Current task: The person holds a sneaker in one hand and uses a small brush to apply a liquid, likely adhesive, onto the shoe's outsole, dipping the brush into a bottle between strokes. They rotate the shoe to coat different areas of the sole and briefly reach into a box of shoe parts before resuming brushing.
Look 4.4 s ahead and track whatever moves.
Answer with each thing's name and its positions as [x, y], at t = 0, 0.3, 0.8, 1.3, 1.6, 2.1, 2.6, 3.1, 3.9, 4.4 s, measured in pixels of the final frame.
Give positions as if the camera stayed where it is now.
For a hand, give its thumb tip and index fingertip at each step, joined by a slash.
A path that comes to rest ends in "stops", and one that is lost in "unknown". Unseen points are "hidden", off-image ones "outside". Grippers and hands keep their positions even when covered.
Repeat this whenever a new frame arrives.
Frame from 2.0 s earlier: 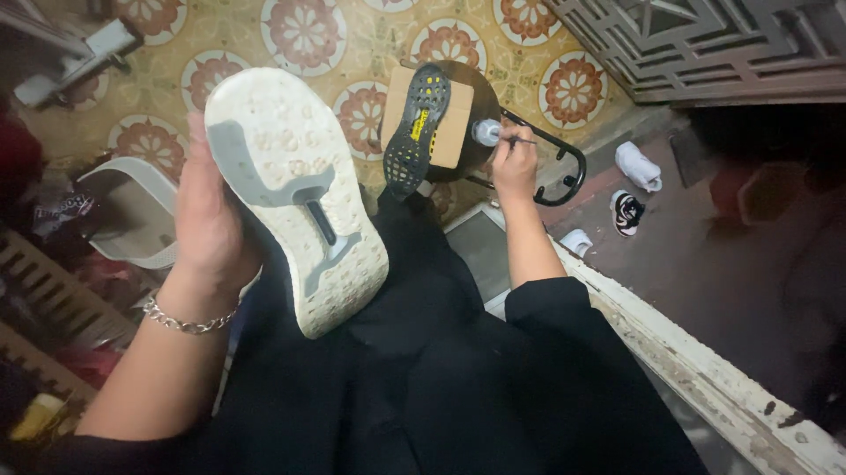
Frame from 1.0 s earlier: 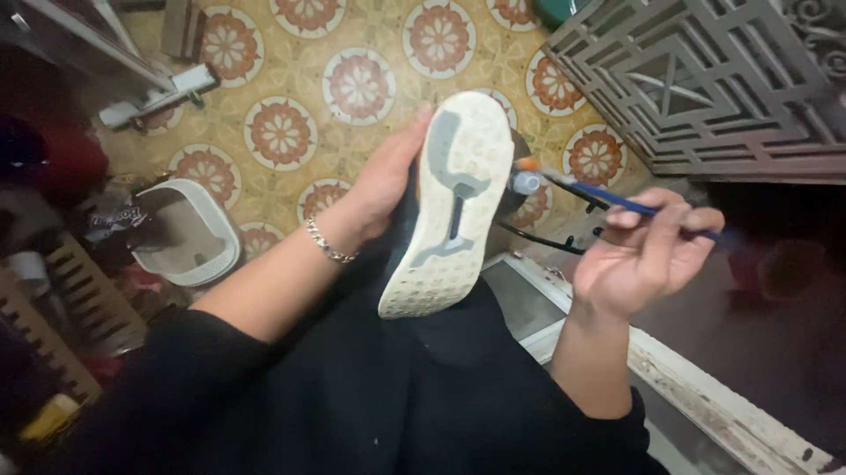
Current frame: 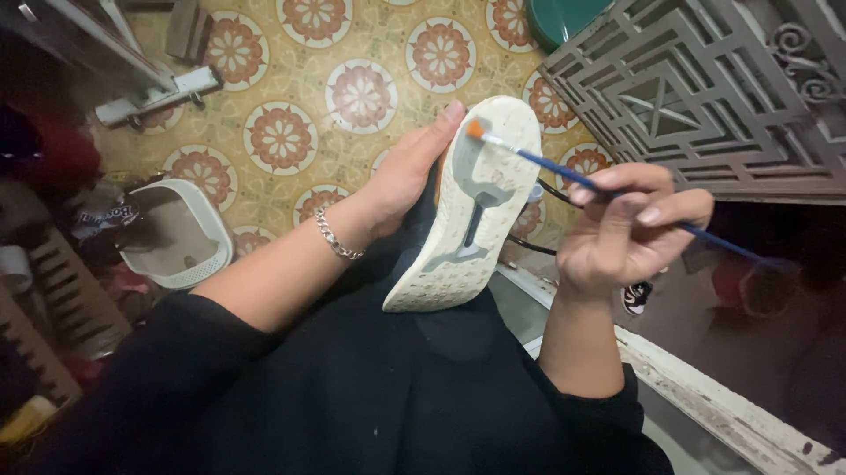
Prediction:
sneaker with white sole: [465, 211] [465, 207] [461, 204] [458, 201] [456, 201] [454, 203] [452, 204] [455, 204] [421, 188] [398, 181]
blue-handled paintbrush: [621, 198] [629, 204] [638, 227] [649, 226] [654, 221] [621, 234] [647, 220] [637, 232] [658, 212] [559, 183]
left hand: [451, 107]/[497, 147] [450, 108]/[493, 148] [443, 103]/[490, 137] [433, 100]/[478, 120] [428, 100]/[475, 123] [426, 105]/[471, 125] [424, 105]/[465, 129] [426, 108]/[464, 131] [382, 98]/[430, 105] [351, 101]/[389, 94]
right hand: [639, 189]/[653, 213] [650, 200]/[653, 216] [632, 216]/[654, 226] [667, 205]/[681, 226] [658, 199]/[671, 223] [614, 218]/[642, 230] [646, 194]/[665, 222] [611, 220]/[638, 237] [647, 193]/[658, 203] [548, 178]/[554, 179]

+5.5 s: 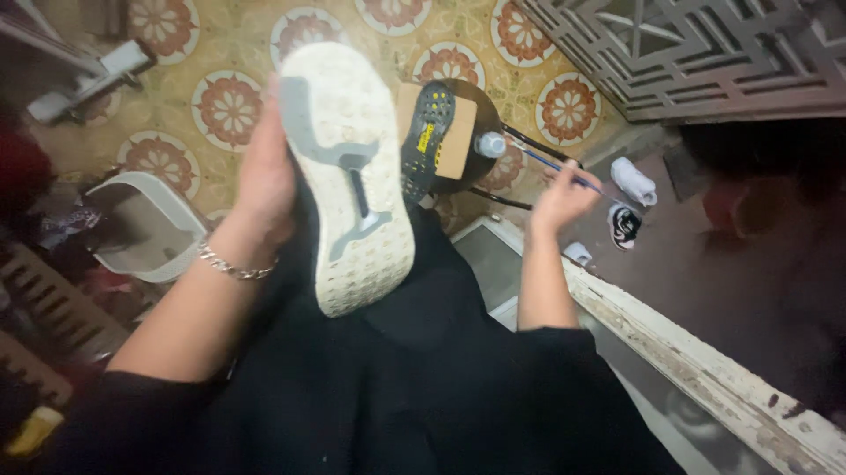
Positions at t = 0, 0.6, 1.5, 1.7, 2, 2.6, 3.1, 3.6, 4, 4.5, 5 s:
sneaker with white sole: [350, 182] [404, 217] [394, 216] [391, 215] [388, 217] [386, 214] [383, 210] [382, 212] [382, 206] [376, 178] [366, 173]
blue-handled paintbrush: [568, 173] [558, 259] [594, 299] [581, 297] [622, 227] [593, 244] [602, 236] [581, 252] [586, 242] [551, 158] [515, 140]
left hand: [268, 84]/[334, 81] [358, 111]/[417, 115] [345, 113]/[404, 119] [341, 111]/[404, 122] [332, 110]/[408, 116] [333, 113]/[400, 114] [332, 113]/[404, 119] [328, 111]/[401, 115] [326, 105]/[400, 112] [316, 114]/[362, 136] [299, 115]/[349, 126]
right hand: [570, 159]/[575, 169] [576, 264]/[607, 275] [591, 298]/[627, 299] [570, 296]/[607, 301] [617, 207]/[640, 229] [594, 233]/[628, 247] [599, 220]/[624, 237] [574, 228]/[603, 242] [574, 222]/[601, 237] [543, 150]/[548, 155] [506, 136]/[508, 135]

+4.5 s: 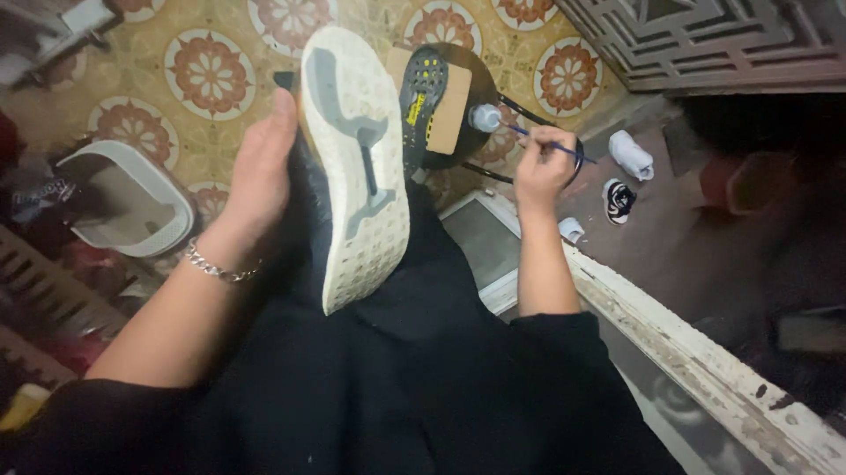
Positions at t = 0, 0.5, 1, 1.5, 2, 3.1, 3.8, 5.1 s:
sneaker with white sole: [354, 169] [343, 164] [341, 162] [364, 172] [379, 199] [364, 201] [360, 201] [354, 206]
blue-handled paintbrush: [545, 141] [507, 121] [533, 134] [600, 168] [507, 234] [497, 267] [489, 275] [509, 249]
left hand: [282, 97]/[338, 121] [261, 99]/[322, 110] [257, 92]/[319, 97] [304, 85]/[368, 95] [342, 112]/[404, 126] [314, 112]/[378, 128] [312, 109]/[374, 131] [304, 117]/[368, 129]
right hand: [536, 133]/[542, 138] [498, 116]/[500, 115] [523, 128]/[529, 130] [615, 163]/[617, 172] [514, 219]/[531, 237] [505, 255]/[530, 271] [492, 257]/[519, 271] [502, 237]/[527, 251]

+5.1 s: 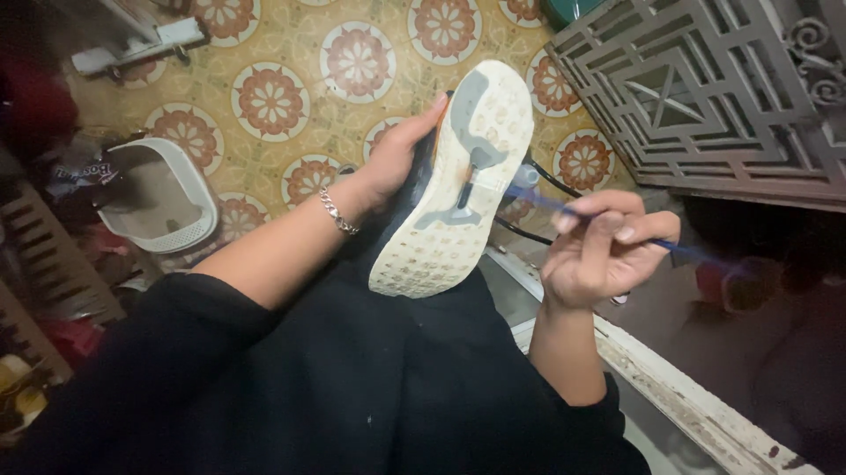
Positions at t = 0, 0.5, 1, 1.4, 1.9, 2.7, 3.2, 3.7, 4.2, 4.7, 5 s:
sneaker with white sole: [456, 182] [457, 179] [457, 181] [455, 180] [452, 177] [447, 178] [449, 179] [448, 178] [437, 170] [364, 122] [363, 128]
blue-handled paintbrush: [605, 224] [610, 225] [617, 222] [623, 229] [630, 228] [622, 241] [628, 244] [629, 225] [623, 192] [557, 160] [547, 154]
left hand: [440, 98]/[483, 120] [439, 94]/[485, 123] [439, 98]/[482, 131] [433, 96]/[479, 119] [425, 92]/[476, 109] [421, 97]/[470, 108] [422, 102]/[464, 116] [422, 102]/[463, 116] [393, 119]/[425, 134] [314, 98]/[353, 91] [311, 99]/[352, 95]
right hand: [603, 213]/[621, 229] [610, 213]/[629, 231] [624, 217]/[643, 235] [615, 218]/[638, 233] [633, 219]/[654, 229] [618, 228]/[640, 245] [608, 230]/[631, 242] [627, 209]/[642, 228] [615, 179]/[627, 186] [550, 154]/[554, 157] [538, 151]/[542, 148]

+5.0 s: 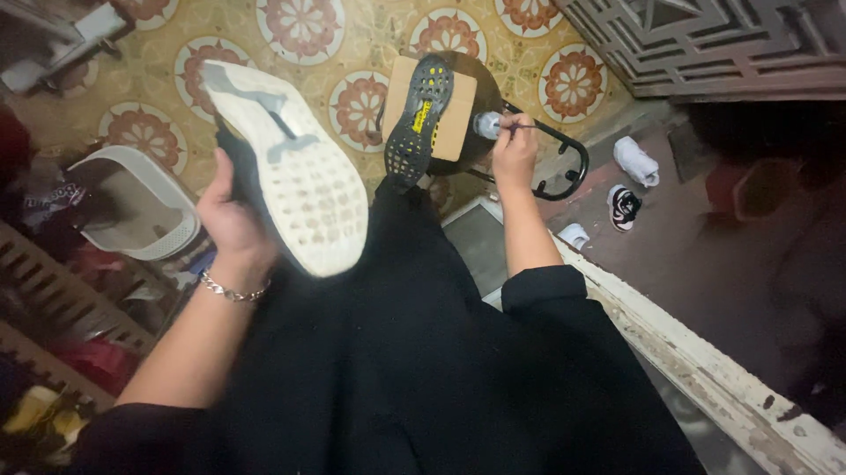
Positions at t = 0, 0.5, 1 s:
sneaker with white sole: [287, 161] [321, 173] [370, 158]
blue-handled paintbrush: [516, 127] [559, 147] [608, 180]
left hand: [214, 148]/[266, 125] [254, 139]/[300, 126] [304, 105]/[362, 103]
right hand: [506, 125]/[509, 122] [548, 134]/[557, 140] [619, 169]/[625, 183]

